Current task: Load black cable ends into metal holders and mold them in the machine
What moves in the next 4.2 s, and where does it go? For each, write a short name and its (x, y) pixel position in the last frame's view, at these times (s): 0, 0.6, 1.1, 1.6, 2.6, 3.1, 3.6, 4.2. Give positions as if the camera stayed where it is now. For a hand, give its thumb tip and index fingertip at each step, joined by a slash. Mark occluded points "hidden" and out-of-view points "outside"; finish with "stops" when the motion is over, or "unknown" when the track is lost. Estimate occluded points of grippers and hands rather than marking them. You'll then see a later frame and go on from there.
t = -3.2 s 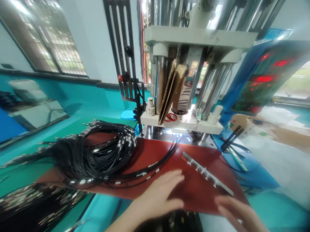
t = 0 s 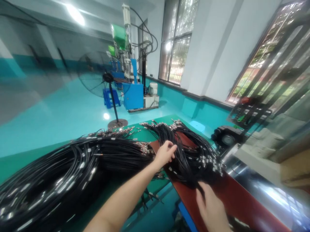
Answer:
thick bundle of black cables: (180, 158) (180, 158) (180, 158) (168, 144) (177, 143) (179, 145) (174, 146) (211, 133)
a few loose black cables: (186, 177) (172, 172) (158, 180) (159, 175) hidden hidden hidden hidden
left hand: (176, 145)/(174, 145) (169, 132)/(170, 133) (150, 151)/(145, 148) (156, 151)/(154, 154) (167, 157)/(167, 162) (167, 147)/(172, 155) (174, 142)/(175, 146) (168, 134)/(166, 131)

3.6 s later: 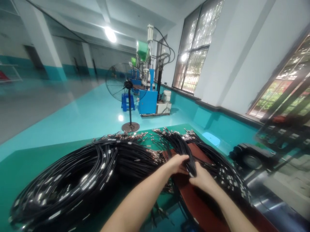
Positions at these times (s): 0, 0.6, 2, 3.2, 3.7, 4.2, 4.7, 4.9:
thick bundle of black cables: (189, 161) (236, 154) (175, 161) (174, 172) (190, 164) (164, 179) (161, 171) (162, 169)
small bunch of black cables: hidden hidden hidden hidden hidden (186, 159) (187, 160) (194, 156)
left hand: (188, 156)/(189, 161) (184, 147)/(181, 143) (164, 139)/(167, 137) (173, 151)/(176, 152) (202, 175)/(204, 177) (165, 161)/(163, 157) (161, 156)/(161, 155) (162, 155)/(161, 154)

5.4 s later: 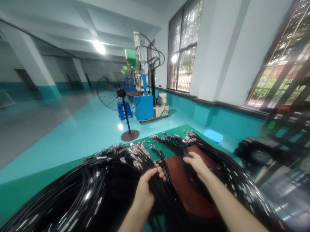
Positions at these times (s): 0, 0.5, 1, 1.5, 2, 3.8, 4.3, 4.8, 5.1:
thick bundle of black cables: (160, 187) (158, 191) (156, 195) (159, 198) (158, 190) (158, 198) (163, 214) (150, 217) (149, 201)
small bunch of black cables: (191, 166) (190, 166) (195, 164) (207, 164) (187, 183) hidden hidden hidden hidden
left hand: (158, 169)/(158, 168) (155, 171)/(156, 170) (154, 173)/(155, 172) (153, 174)/(154, 173) (148, 170)/(156, 166) (151, 196)/(164, 171) (163, 202)/(168, 184) outside/(166, 212) (154, 204)/(165, 189)
right hand: (185, 158)/(186, 156) (184, 157)/(186, 156) (186, 156)/(189, 155) (201, 152)/(201, 148) (186, 190)/(182, 188) unknown

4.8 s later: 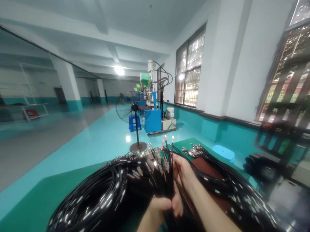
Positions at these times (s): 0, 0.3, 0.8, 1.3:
thick bundle of black cables: (166, 193) (163, 188) (171, 189) (171, 192)
left hand: (170, 202)/(176, 193) (167, 189)/(174, 182) (178, 197)/(182, 197) (179, 205)/(186, 208)
right hand: (172, 151)/(168, 153) (187, 172)/(183, 170) (181, 188)/(179, 170) (182, 141)/(184, 148)

